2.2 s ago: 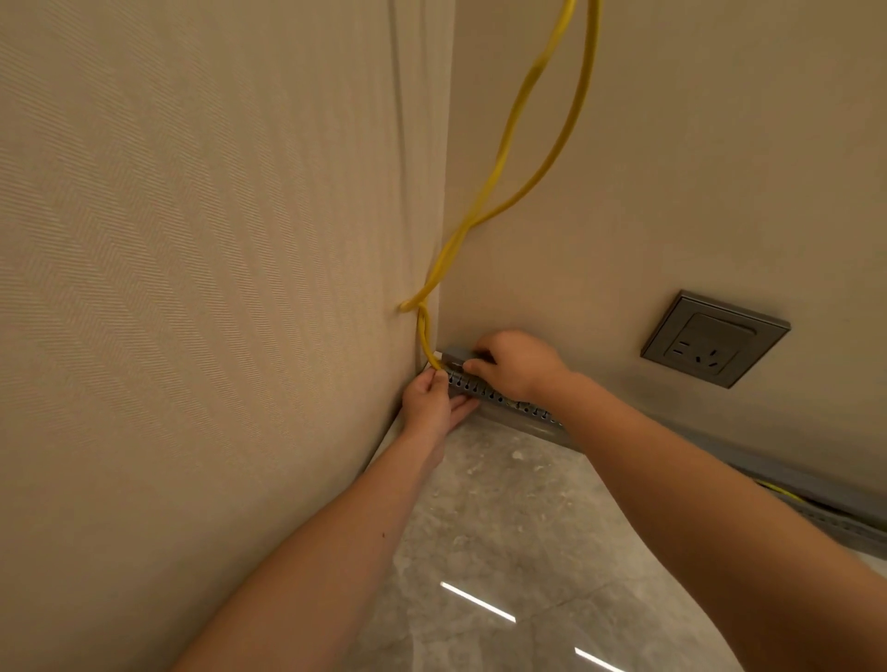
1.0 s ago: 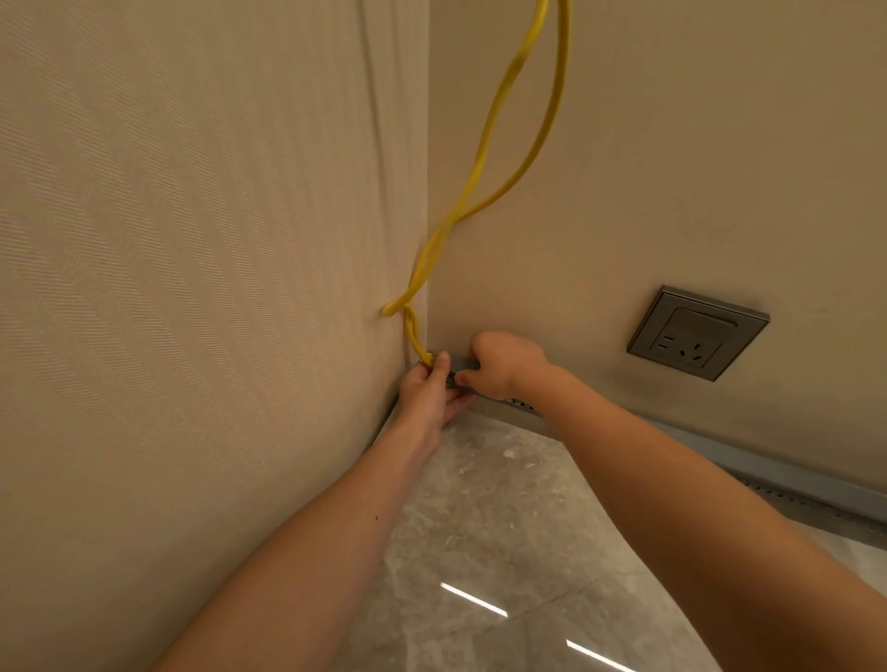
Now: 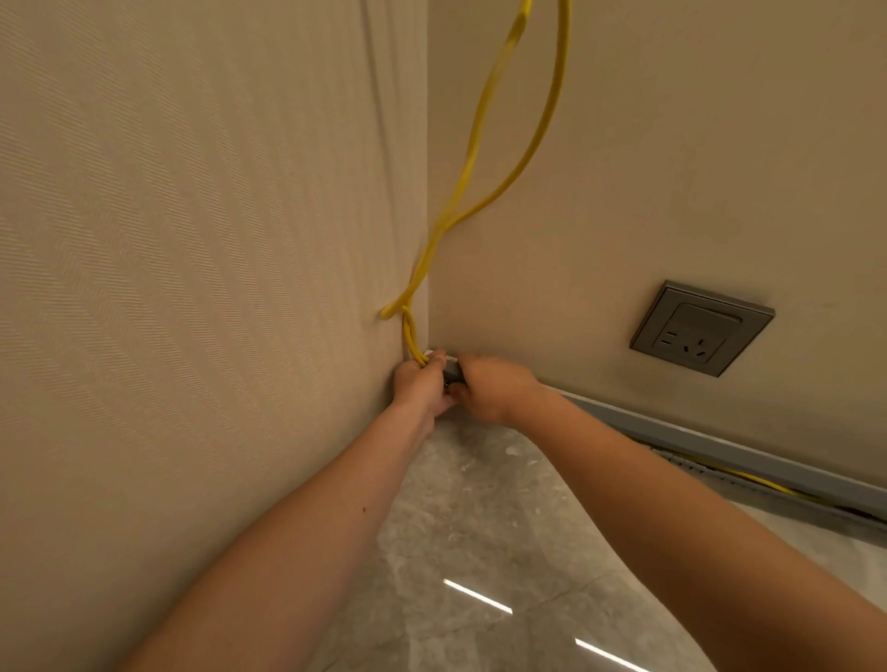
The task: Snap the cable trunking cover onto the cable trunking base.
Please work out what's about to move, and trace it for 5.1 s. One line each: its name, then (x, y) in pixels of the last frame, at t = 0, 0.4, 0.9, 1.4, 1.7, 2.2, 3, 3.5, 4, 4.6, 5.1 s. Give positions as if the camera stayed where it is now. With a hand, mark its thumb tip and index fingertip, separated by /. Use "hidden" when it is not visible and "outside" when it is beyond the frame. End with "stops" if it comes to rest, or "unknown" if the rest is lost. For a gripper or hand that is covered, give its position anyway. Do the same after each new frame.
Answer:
gray trunking cover: (714, 449) (703, 445) (725, 448) (732, 446) (707, 432) (702, 434) (708, 443) (697, 444) (682, 433) (693, 438) (695, 439)
gray slotted trunking base: (721, 475) (703, 467) (753, 475) (767, 479) (707, 446) (702, 450) (707, 460) (696, 461) (682, 446) (693, 452) (695, 451)
left hand: (444, 356)/(449, 354) (447, 354)/(450, 362) (451, 366)/(455, 354) (455, 364)/(463, 363) (451, 359)/(456, 358) (450, 364)/(456, 366) (447, 345)/(447, 366) (444, 348)/(450, 369) (462, 364)/(466, 367) (460, 366)/(458, 374) (456, 345)/(460, 365)
right hand: (452, 383)/(462, 368) (461, 392)/(468, 372) (464, 397)/(465, 390) (459, 391)/(474, 375) (470, 385)/(483, 372) (474, 385)/(483, 379) (491, 385)/(470, 388) (484, 383)/(470, 393) (477, 371)/(478, 380) (478, 407)/(491, 392) (483, 403)/(486, 387)

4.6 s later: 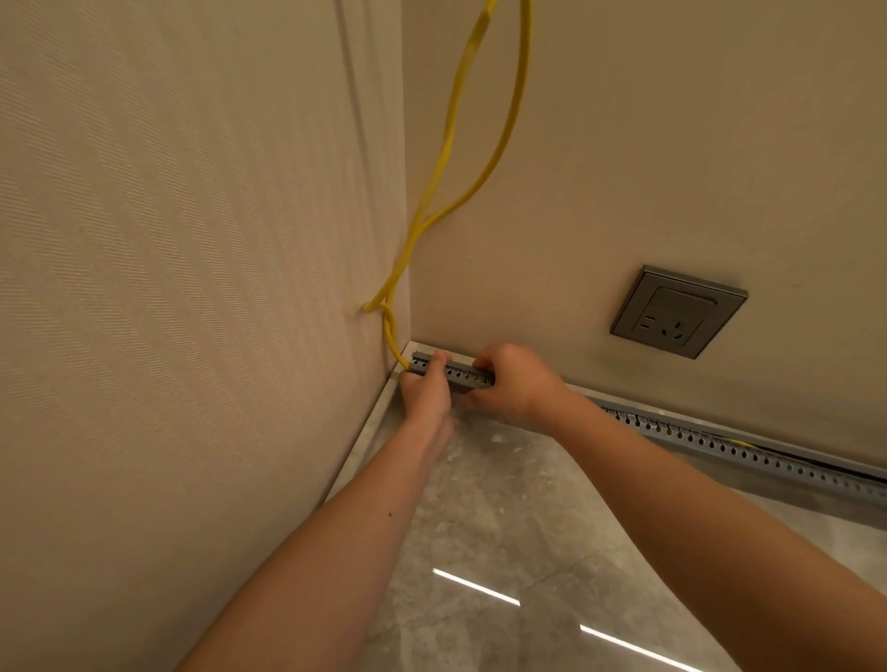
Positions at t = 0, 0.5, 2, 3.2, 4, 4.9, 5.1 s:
gray trunking cover: (672, 418) (674, 419) (682, 418) (802, 467) (873, 479) (854, 458) (845, 455)
gray slotted trunking base: (672, 432) (674, 431) (681, 437) (798, 486) (871, 499) (852, 478) (841, 475)
left hand: (444, 356)/(441, 364) (439, 335)/(444, 355) (451, 335)/(443, 353) (762, 433)/(782, 445) outside outside outside
right hand: (462, 396)/(475, 381) (468, 392)/(471, 376) (524, 386)/(521, 360) (832, 496)/(799, 459) outside outside outside

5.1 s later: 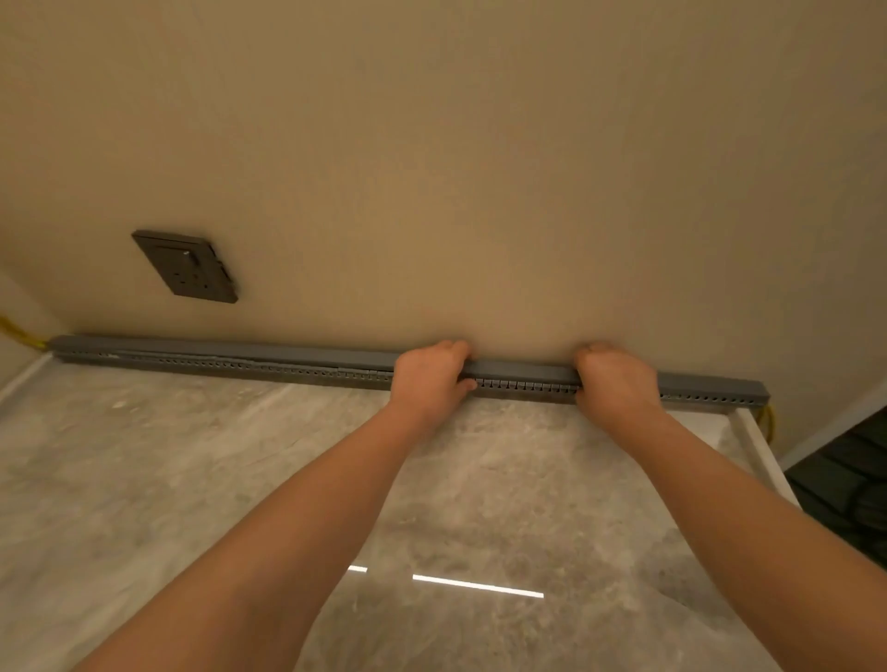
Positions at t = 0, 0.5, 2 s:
left hand: (474, 376)/(466, 357) (338, 365)/(306, 373) (370, 359)/(354, 354)
right hand: (590, 383)/(585, 369) (450, 375)/(444, 359) (440, 386)/(445, 369)

